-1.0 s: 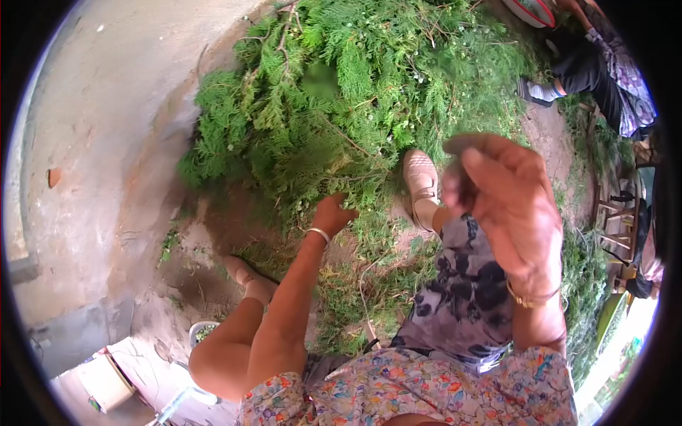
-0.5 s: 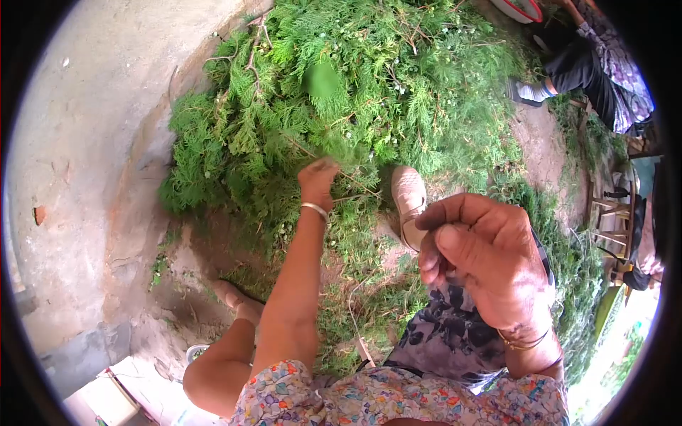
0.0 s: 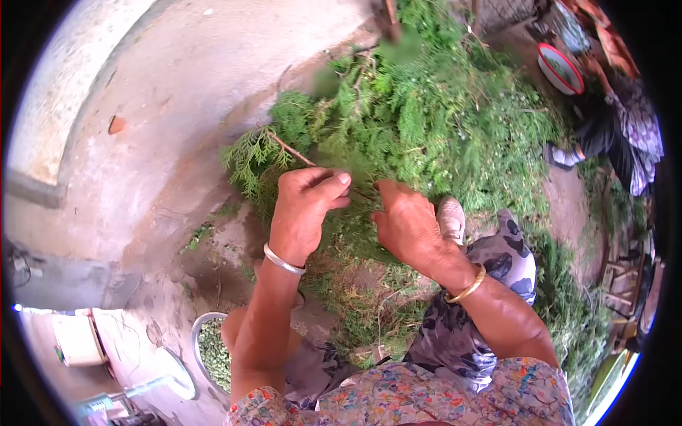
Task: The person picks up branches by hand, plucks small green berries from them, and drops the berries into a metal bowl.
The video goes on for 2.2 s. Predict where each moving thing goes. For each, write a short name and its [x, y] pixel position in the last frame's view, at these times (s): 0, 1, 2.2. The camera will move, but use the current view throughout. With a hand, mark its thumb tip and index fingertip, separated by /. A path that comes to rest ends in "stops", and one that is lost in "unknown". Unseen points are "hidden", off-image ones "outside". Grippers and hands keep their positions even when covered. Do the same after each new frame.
green cypress branch with berries: [332, 179] [162, 206] [242, 191]
left hand: [344, 177]/[347, 175] [336, 204]/[314, 192] [332, 212]/[334, 215]
right hand: [382, 212]/[386, 198] [347, 195]/[348, 193] [351, 195]/[349, 203]

